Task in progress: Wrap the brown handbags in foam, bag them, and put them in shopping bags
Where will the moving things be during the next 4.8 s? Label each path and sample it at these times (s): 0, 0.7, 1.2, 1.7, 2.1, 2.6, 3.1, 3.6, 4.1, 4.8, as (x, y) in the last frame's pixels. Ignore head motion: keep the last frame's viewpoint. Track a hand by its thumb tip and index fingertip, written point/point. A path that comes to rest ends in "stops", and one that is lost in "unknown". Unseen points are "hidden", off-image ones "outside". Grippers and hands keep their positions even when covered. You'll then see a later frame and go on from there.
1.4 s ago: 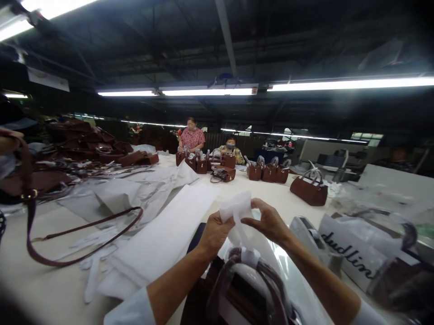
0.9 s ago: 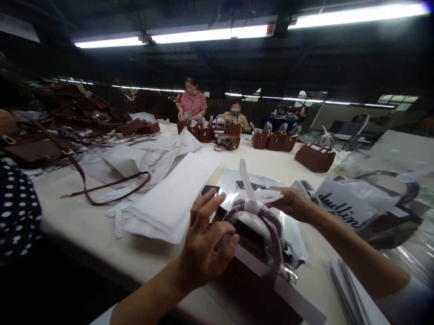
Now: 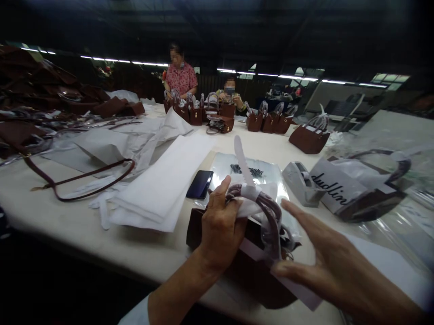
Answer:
brown handbag: (248, 257) (252, 259) (242, 253) (261, 251) (233, 232) (236, 233) (220, 233) (223, 235) (223, 230) (221, 231)
white foam sheet: (248, 209) (230, 256) (212, 254) (197, 253) (248, 171) (248, 171) (248, 171) (254, 210) (236, 222) (235, 226)
left hand: (245, 211)/(246, 204) (230, 318)/(247, 309) unknown
right hand: (273, 251)/(279, 195) (265, 242)/(270, 230) (266, 241)/(277, 233) (265, 226)/(268, 217) (268, 213)/(274, 208) (273, 198)/(275, 194) (275, 266)/(276, 263) (276, 261)/(277, 262) (284, 276)/(280, 263) (290, 266)/(289, 266)

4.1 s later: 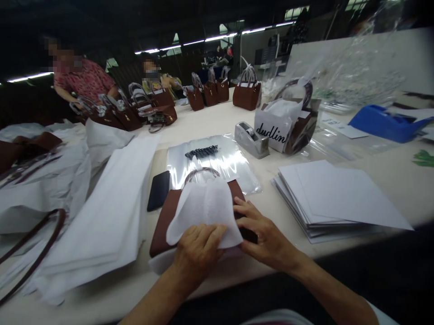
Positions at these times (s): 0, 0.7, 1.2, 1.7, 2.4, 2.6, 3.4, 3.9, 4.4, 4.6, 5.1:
brown handbag: (200, 221) (202, 218) (199, 207) (197, 199) (200, 215) (197, 217) (198, 222) (200, 221) (202, 217) (204, 219) (197, 224)
white foam sheet: (203, 209) (206, 213) (208, 213) (210, 212) (211, 223) (212, 220) (213, 209) (208, 210) (207, 205) (216, 207) (217, 201)
piece of clear tape: hidden hidden hidden hidden (266, 148) (252, 157) (229, 253) (239, 252) (242, 254) hidden hidden
left hand: (224, 242)/(226, 228) (220, 249)/(234, 242) unknown
right hand: (239, 241)/(231, 232) (243, 228)/(241, 229) (268, 133)/(268, 135) (258, 126)/(261, 129) (264, 144)/(267, 148) (256, 162)/(255, 165) (229, 257)/(234, 251) (238, 251)/(255, 257) (239, 256)/(252, 262) (244, 241)/(247, 238) (187, 238)/(179, 215)

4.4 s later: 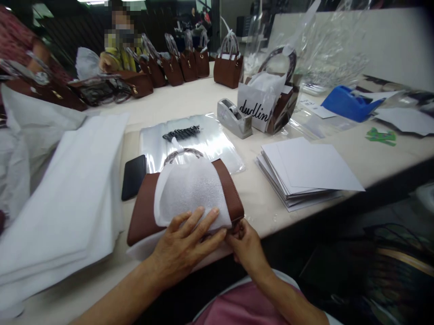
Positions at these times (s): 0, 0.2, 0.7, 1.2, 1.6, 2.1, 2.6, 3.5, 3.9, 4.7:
brown handbag: (186, 200) (189, 202) (181, 208) (180, 209) (182, 207) (180, 214) (171, 221) (174, 210) (186, 210) (197, 199)
white foam sheet: (192, 190) (196, 193) (187, 185) (186, 184) (178, 192) (172, 209) (158, 210) (169, 207) (178, 201) (201, 192)
left hand: (211, 243)/(224, 235) (213, 244)/(225, 236) (138, 180)/(161, 165) (167, 182)/(166, 183) (133, 268)/(129, 250) (146, 244)/(148, 246) (143, 247)/(142, 247) (143, 238)/(146, 220) (163, 251)/(144, 237) (158, 245)/(116, 233)
right hand: (227, 233)/(239, 237) (233, 218)/(236, 215) (171, 223)/(158, 200) (188, 199)/(178, 177) (183, 225)/(156, 219) (190, 197)/(178, 187) (133, 229)/(112, 215) (225, 225)/(223, 218) (229, 233)/(235, 224) (238, 221)/(239, 220)

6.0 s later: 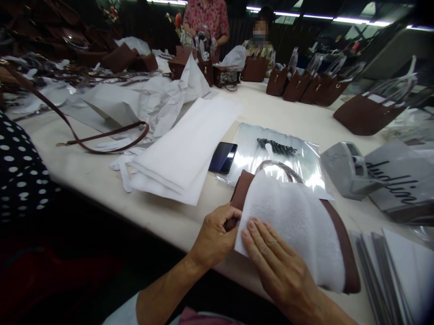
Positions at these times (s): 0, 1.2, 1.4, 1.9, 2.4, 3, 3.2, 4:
brown handbag: (292, 230) hidden hidden hidden (287, 218) (284, 225) (281, 225) (289, 228)
white foam sheet: (292, 227) hidden hidden hidden (284, 219) (285, 222) (282, 221) (289, 225)
piece of clear tape: hidden hidden hidden (384, 189) (383, 187) (243, 251) (241, 249) (244, 251)
right hand: (265, 258)/(243, 237) (415, 165)/(408, 168) (387, 160)/(382, 165) (393, 188)/(392, 192) (400, 184)/(391, 186) (258, 260)/(243, 245) (251, 255)/(240, 245) (249, 264)/(242, 249)

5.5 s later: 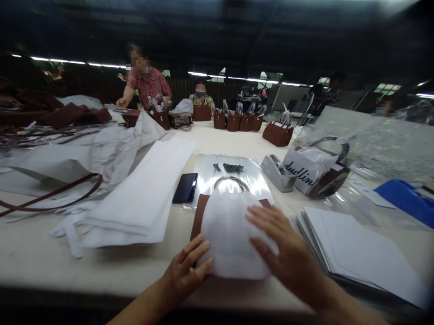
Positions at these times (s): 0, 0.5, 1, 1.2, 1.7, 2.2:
brown handbag: (232, 233) (258, 257) (293, 236) (306, 228) (333, 212) (333, 212)
white foam sheet: (232, 233) (256, 256) (293, 239) (306, 232) (336, 218) (336, 218)
left hand: (206, 269)/(211, 265) (197, 289)/(206, 295) (226, 219)/(230, 206) (226, 209)/(229, 205) (229, 204)/(225, 204) (208, 199)/(214, 196)
right hand: (250, 235)/(244, 212) (266, 177)/(267, 185) unknown

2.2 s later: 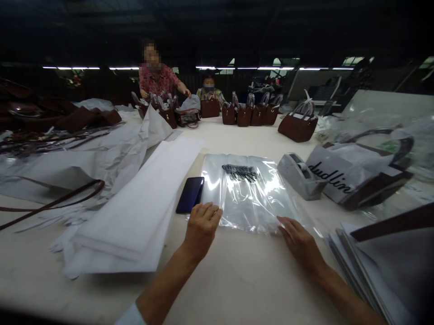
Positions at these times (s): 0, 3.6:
brown handbag: (400, 262) outside
white foam sheet: (403, 271) outside
clear printed plastic bag: (243, 191) (257, 215)
left hand: (214, 216)/(221, 212) (289, 228)/(283, 226)
right hand: (282, 229)/(278, 219) outside

